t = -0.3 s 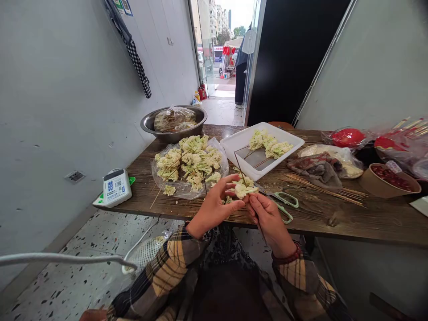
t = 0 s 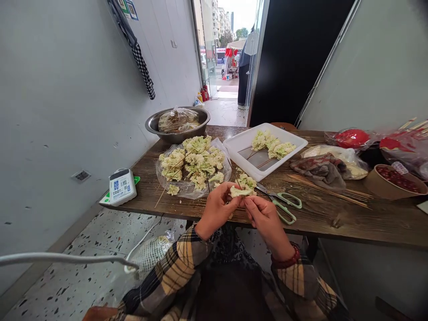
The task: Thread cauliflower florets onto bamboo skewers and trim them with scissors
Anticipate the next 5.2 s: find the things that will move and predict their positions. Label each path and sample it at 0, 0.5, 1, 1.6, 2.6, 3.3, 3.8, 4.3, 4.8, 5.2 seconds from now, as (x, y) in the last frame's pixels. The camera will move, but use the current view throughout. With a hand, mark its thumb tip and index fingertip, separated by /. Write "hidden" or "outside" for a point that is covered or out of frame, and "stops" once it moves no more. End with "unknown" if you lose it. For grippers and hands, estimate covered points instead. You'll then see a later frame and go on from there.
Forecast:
green-handled scissors: (278, 202) (278, 202) (278, 202) (275, 199) (321, 219) (232, 199) (243, 188) (248, 208) (246, 207) (236, 203)
bamboo skewer: (242, 189) (260, 226) (301, 196) hidden hidden hidden hidden hidden hidden hidden
large cauliflower floret: (239, 191) (206, 181) (215, 192) (219, 200) (210, 196) (218, 217) (223, 199) (212, 186) stops
left hand: (242, 198)/(243, 191) (204, 176)/(205, 176) (211, 190)/(216, 190) (219, 199)/(220, 200) (208, 195)/(212, 195) (222, 203)/(221, 207) (224, 209)/(223, 185) (212, 187)/(214, 180) (213, 186)/(217, 181) (212, 185)/(214, 185)
right hand: (245, 199)/(242, 209) (273, 232)/(265, 231) (308, 203)/(303, 199) (287, 202)/(283, 194) (312, 228)/(313, 203) (225, 212)/(229, 189) (234, 193)/(237, 184) (246, 216)/(246, 197) (249, 218)/(246, 199) (241, 213)/(240, 195)

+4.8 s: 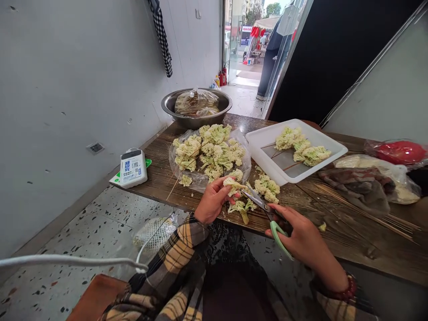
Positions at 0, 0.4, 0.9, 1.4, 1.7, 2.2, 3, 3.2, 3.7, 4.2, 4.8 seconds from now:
green-handled scissors: (270, 217) (260, 209) (258, 207) (260, 204) (259, 204) (267, 204) (267, 207) (268, 207) (269, 208) (271, 206) (277, 216)
left hand: (233, 185)/(236, 179) (232, 184)/(233, 182) (231, 184)/(231, 185) (231, 185)/(230, 185) (232, 185)/(229, 186) (232, 185)/(231, 188) (233, 184)/(231, 190) (235, 185)/(232, 191) (233, 187)/(235, 185) (234, 187)/(234, 189) (234, 193)/(236, 181)
right hand: (269, 228)/(267, 205) (260, 220)/(260, 198) (259, 217)/(261, 197) (258, 217)/(262, 196) (258, 216)/(263, 195) (270, 215)/(267, 196) (272, 218)/(267, 202) (272, 219)/(266, 204) (270, 222)/(269, 202) (276, 217)/(270, 199) (274, 227)/(274, 206)

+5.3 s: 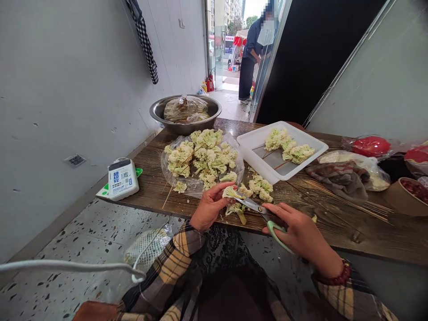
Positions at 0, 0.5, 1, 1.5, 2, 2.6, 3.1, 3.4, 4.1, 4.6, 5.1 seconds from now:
green-handled scissors: (266, 215) (267, 214) (269, 214) (268, 211) (269, 210) (276, 208) (288, 204) (290, 204) (286, 204) (282, 205) (278, 209)
large cauliflower floret: (231, 193) (231, 193) (231, 192) (231, 192) (232, 193) (231, 192) (225, 175) (247, 172) hidden hidden hidden
round cauliflower floret: hidden hidden hidden hidden hidden (245, 191) (245, 191) (245, 191) (248, 190) (246, 184) (235, 188)
left hand: (233, 198)/(234, 185) (234, 199)/(236, 186) (233, 197)/(234, 184) (233, 197)/(235, 185) (233, 197)/(236, 186) (233, 196)/(231, 187) (224, 177)/(222, 167) (249, 178)/(253, 165) (241, 193)/(248, 189) (248, 190)/(242, 180) (239, 199)/(233, 182)
right hand: (266, 227)/(262, 207) (267, 227)/(263, 210) (268, 227)/(265, 207) (272, 221)/(267, 204) (274, 219)/(266, 204) (275, 218)/(274, 200) (279, 208)/(284, 194) (282, 207)/(285, 194) (283, 211)/(283, 196) (280, 212)/(280, 198) (275, 215)/(275, 199)

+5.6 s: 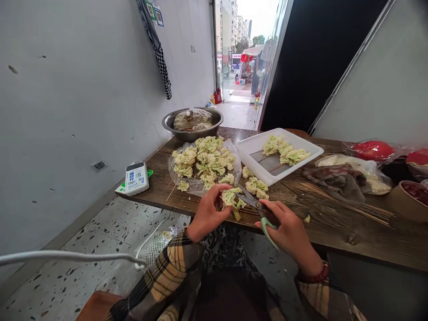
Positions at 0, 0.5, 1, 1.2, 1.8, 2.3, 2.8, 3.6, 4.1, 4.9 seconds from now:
green-handled scissors: (259, 210) (258, 213) (261, 212) (268, 209) (260, 213) (252, 212) (252, 213) (277, 205) (274, 204) (273, 205)
slender cauliflower floret: (227, 179) (227, 179) (227, 179) (227, 179) (227, 179) (227, 179) (227, 179) (227, 179) (227, 179) (215, 175)
left hand: (231, 207)/(233, 190) (232, 210)/(231, 192) (231, 206)/(228, 193) (221, 197)/(227, 191) (223, 190)/(236, 195) (224, 194)/(236, 199) (221, 193)/(229, 197) (230, 178)/(233, 172) (220, 178)/(225, 178) (218, 177)/(214, 168)
right hand: (259, 221)/(259, 201) (256, 222)/(255, 204) (260, 218)/(257, 206) (264, 215)/(264, 201) (257, 221)/(257, 203) (248, 222)/(247, 200) (250, 222)/(248, 207) (271, 206)/(275, 196) (269, 207)/(273, 196) (267, 209)/(271, 197)

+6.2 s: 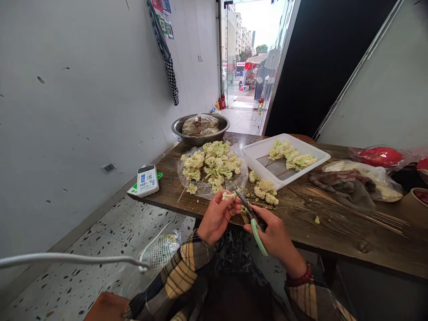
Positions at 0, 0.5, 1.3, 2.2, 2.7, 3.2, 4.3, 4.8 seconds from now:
green-handled scissors: (251, 217) (271, 214) (290, 205) (288, 210) (267, 214) (260, 218) (251, 197) (257, 195)
slender cauliflower floret: (228, 195) (219, 188) hidden hidden hidden hidden hidden hidden
small cauliflower floret: hidden (236, 198) (236, 198) (224, 191) (228, 191) (229, 194) (240, 203) (234, 199)
left hand: (235, 197)/(230, 197) (227, 188)/(223, 188) (225, 199)/(240, 194) (229, 194)/(224, 191) (230, 197)/(231, 186) (233, 197)/(230, 195) (245, 206)/(243, 206) (236, 199)/(240, 201)
right hand: (246, 224)/(247, 207) (264, 215)/(264, 203) (282, 207)/(280, 199) (278, 213)/(278, 201) (263, 222)/(263, 205) (260, 224)/(258, 206) (247, 206)/(251, 188) (262, 203)/(258, 189)

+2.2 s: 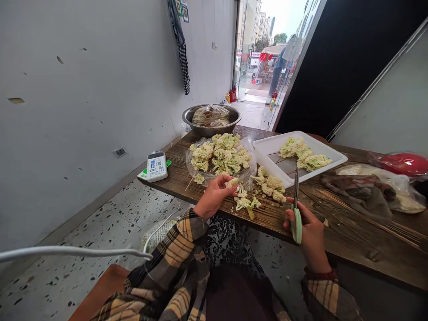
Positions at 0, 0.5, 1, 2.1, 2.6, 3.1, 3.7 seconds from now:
green-handled scissors: (296, 209) (274, 211) (267, 214) (260, 192) (265, 190) (274, 215) (266, 213)
small cauliflower floret: (232, 183) (236, 184) (237, 186) (247, 197) (242, 192) (244, 190) (246, 196)
left hand: (238, 186)/(232, 183) (239, 189)/(240, 179) (242, 189)/(238, 188) (253, 200)/(251, 200) (244, 192)/(247, 194) (245, 191)/(246, 195) (252, 192)/(251, 200)
right hand: (286, 211)/(286, 199) (269, 218)/(270, 201) (266, 220)/(266, 201) (255, 200)/(260, 183) (270, 199)/(267, 185) (272, 224)/(272, 204) (263, 222)/(261, 207)

